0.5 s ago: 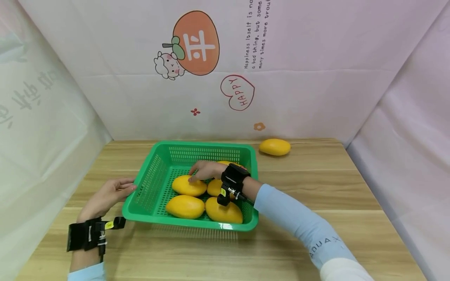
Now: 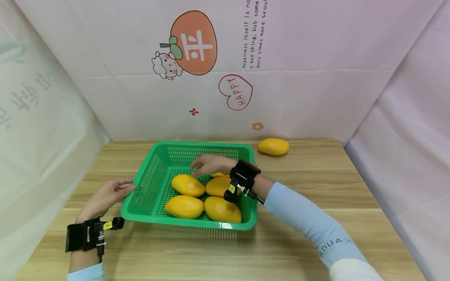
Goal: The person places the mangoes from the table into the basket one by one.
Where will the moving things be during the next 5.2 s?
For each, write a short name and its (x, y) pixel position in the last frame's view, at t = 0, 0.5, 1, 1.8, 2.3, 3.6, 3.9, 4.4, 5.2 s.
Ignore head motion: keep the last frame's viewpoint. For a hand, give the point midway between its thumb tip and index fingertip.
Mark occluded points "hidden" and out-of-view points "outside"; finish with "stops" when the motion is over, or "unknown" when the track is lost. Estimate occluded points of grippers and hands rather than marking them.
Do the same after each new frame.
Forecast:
right hand: (195, 173) (206, 163) (223, 155) (249, 137) (265, 136) (277, 143) stops

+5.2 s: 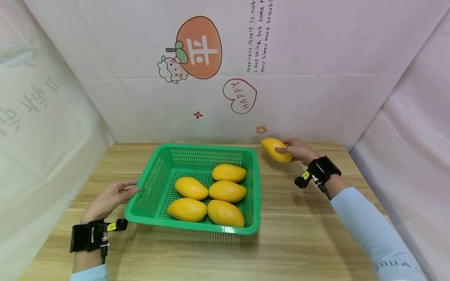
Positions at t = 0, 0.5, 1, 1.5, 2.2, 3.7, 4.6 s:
yellow mango: (276, 150) (271, 148) (265, 144) (252, 143) (235, 145) (200, 160) (196, 172)
right hand: (281, 146) (275, 145) (268, 142) (256, 140) (239, 142) (204, 157) (198, 168)

